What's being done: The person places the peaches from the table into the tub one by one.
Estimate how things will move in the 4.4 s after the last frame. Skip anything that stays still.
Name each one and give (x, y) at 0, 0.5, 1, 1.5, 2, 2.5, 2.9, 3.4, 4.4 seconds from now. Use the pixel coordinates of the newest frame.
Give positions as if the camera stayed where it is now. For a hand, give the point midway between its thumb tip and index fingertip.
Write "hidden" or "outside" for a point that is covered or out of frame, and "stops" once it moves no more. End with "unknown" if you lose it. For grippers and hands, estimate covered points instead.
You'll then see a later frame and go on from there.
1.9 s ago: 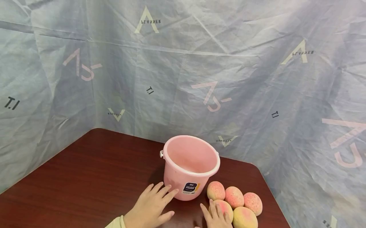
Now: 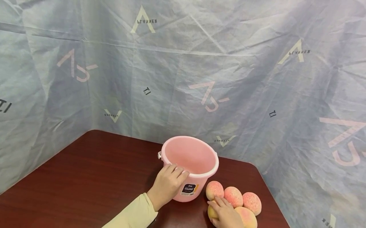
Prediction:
pink plastic bucket: (188, 169) (186, 175) stops
yellow-pink peach: (220, 212) (220, 214) (219, 214) (219, 214) (220, 219) (221, 223) stops
left hand: (186, 173) (181, 180) (180, 183) stops

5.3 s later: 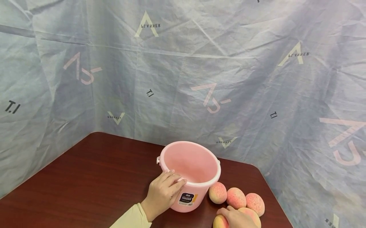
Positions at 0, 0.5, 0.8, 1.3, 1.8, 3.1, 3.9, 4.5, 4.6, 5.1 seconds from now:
yellow-pink peach: (225, 224) (224, 222) (224, 221) (224, 219) (224, 215) (225, 207) (227, 206) (229, 203) (229, 203) (228, 196)
right hand: (217, 223) (217, 220) (216, 217) (219, 217) (220, 213) (220, 205) (223, 205) (226, 201) (226, 201) (226, 194)

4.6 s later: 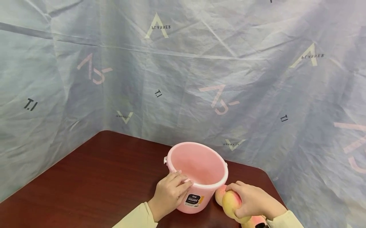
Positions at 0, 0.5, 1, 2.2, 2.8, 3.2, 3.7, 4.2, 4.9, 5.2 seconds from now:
yellow-pink peach: (236, 206) (235, 199) (235, 196) (227, 177) (220, 168) (215, 163) (209, 162) (207, 164) (202, 170) (202, 172)
right hand: (233, 204) (233, 197) (232, 193) (224, 177) (217, 167) (212, 163) (207, 161) (204, 164) (201, 169) (201, 171)

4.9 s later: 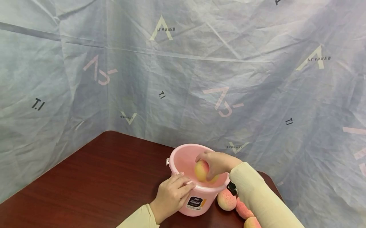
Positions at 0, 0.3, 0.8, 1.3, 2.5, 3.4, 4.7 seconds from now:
yellow-pink peach: (205, 172) (205, 174) (206, 175) (201, 177) (204, 184) hidden hidden
right hand: (204, 171) (204, 173) (203, 173) (201, 168) (209, 169) (225, 170) (242, 193)

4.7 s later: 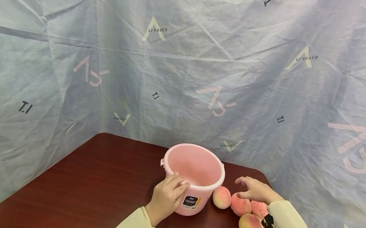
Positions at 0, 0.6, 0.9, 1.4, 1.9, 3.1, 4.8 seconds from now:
right hand: (237, 191) (243, 205) (243, 208) (242, 216) (240, 221) (242, 220) (241, 218)

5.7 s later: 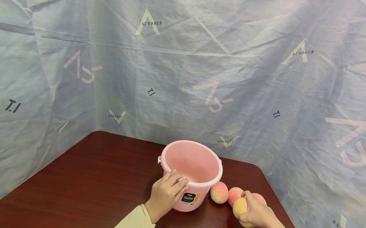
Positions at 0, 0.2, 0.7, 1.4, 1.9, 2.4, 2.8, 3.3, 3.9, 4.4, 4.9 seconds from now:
yellow-pink peach: (244, 212) (244, 210) (243, 205) (245, 195) (245, 192) (244, 189) (245, 188) (243, 186) (238, 181) (235, 175) (230, 170)
right hand: (241, 209) (240, 208) (240, 204) (243, 194) (243, 190) (243, 187) (243, 186) (242, 185) (238, 179) (234, 174) (228, 169)

